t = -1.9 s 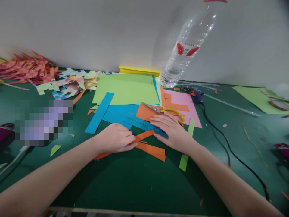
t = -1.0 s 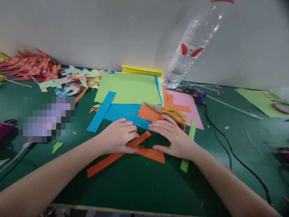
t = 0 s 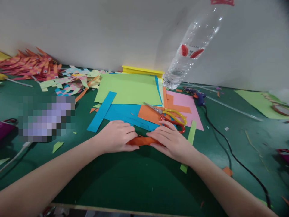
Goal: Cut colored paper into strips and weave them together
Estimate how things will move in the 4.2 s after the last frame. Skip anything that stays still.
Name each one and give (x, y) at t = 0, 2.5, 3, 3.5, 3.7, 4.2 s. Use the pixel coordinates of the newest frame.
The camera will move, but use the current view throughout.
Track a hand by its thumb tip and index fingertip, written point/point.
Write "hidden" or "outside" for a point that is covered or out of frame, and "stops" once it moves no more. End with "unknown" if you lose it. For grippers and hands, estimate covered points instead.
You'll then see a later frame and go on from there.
orange paper strip: (138, 141) (134, 127) (133, 127) hidden hidden hidden
left hand: (140, 147)/(133, 137) (137, 125)/(134, 125) (136, 125)/(131, 126) (140, 132)/(131, 134) (141, 134)/(135, 133) (136, 128)/(136, 121)

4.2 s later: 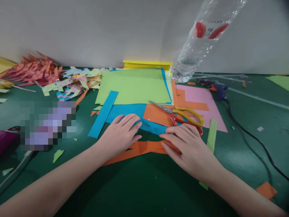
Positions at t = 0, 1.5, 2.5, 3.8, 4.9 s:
orange paper strip: hidden hidden (134, 140) (146, 135) (148, 132)
left hand: (141, 134)/(141, 125) (143, 142)/(142, 142) (136, 128)/(143, 123) (142, 133)/(142, 120) (139, 128)/(139, 129)
right hand: (165, 141)/(160, 138) (164, 146)/(160, 149) (147, 181)/(137, 140) (159, 131)/(158, 133) (160, 131)/(160, 130)

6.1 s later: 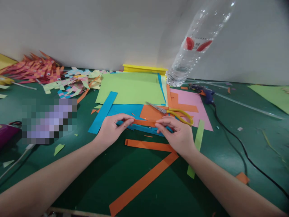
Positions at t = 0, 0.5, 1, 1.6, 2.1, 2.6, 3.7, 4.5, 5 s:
orange paper strip: (145, 123) (149, 127) stops
orange paper strip: (149, 145) (149, 145) (151, 143) (144, 118) (144, 116) (145, 116) (146, 122) (145, 128) (145, 130)
left hand: (132, 119)/(134, 120) (144, 149)/(143, 140) (141, 137)/(141, 140) (131, 119)/(132, 125) (130, 117)/(133, 120) (130, 120)/(133, 118) (135, 126)/(140, 117) (140, 130)/(140, 127) (140, 129)/(140, 130)
right hand: (157, 124)/(157, 124) (160, 121)/(159, 118) (164, 120)/(162, 117) (156, 129)/(158, 130) (150, 133)/(148, 131) (157, 132)/(150, 126) (155, 132)/(159, 117) (152, 129)/(155, 132) (152, 130)/(155, 133)

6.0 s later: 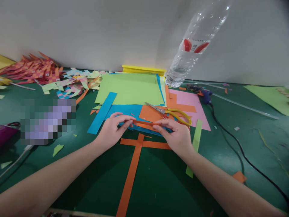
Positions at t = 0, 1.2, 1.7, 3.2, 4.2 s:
orange paper strip: (132, 172) (132, 172) (132, 172) (131, 176) (155, 164)
left hand: (132, 120)/(136, 122) (131, 119)/(133, 123) (131, 119)/(132, 117) (141, 136)/(138, 136) (136, 124)/(134, 126)
right hand: (154, 126)/(154, 125) (156, 124)/(157, 125) (154, 125)/(157, 125) (155, 133)/(153, 127) (149, 148)/(144, 151)

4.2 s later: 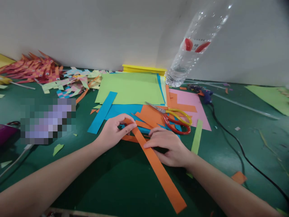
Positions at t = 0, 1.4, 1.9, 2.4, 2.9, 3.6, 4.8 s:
orange paper strip: (156, 164) (144, 127) (144, 125) (144, 123) (143, 124) (143, 125) (136, 127)
left hand: (136, 124)/(134, 126) (136, 123)/(133, 126) (135, 123)/(132, 125) (136, 123)/(134, 123) (135, 123)/(135, 124) (134, 122)/(136, 123) (128, 119)/(127, 123)
right hand: (149, 148)/(144, 151) (152, 133)/(152, 132) (153, 130)/(152, 124) (155, 127)/(153, 126) (153, 127)/(152, 128) (152, 128)/(152, 128) (189, 105)/(181, 108)

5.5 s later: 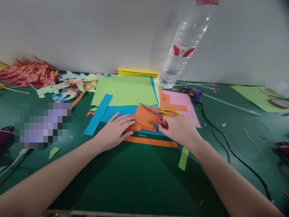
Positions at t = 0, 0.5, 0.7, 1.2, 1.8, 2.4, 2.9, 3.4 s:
orange paper strip: (144, 122) (141, 130) (142, 131) hidden hidden hidden hidden hidden
orange paper strip: (134, 128) (133, 135) (133, 135) (132, 138) (137, 141) stops
orange paper strip: (147, 141) (147, 141) (147, 141) (147, 141) (145, 147) (141, 148) stops
small blue paper piece: hidden hidden hidden hidden hidden (157, 127) (158, 116) hidden
left hand: (133, 131)/(135, 124) (130, 128)/(132, 128) (131, 130)/(134, 125) (134, 139)/(138, 133) (136, 144)/(133, 145) (133, 134)/(133, 138) (131, 132)/(132, 135) (134, 139)/(136, 135)
right hand: (162, 124)/(168, 127) (166, 117)/(169, 122) (164, 119)/(168, 123) (152, 128)/(148, 126) (151, 127)/(146, 126) (151, 127)/(150, 128) (160, 113)/(158, 112) (152, 130)/(150, 124)

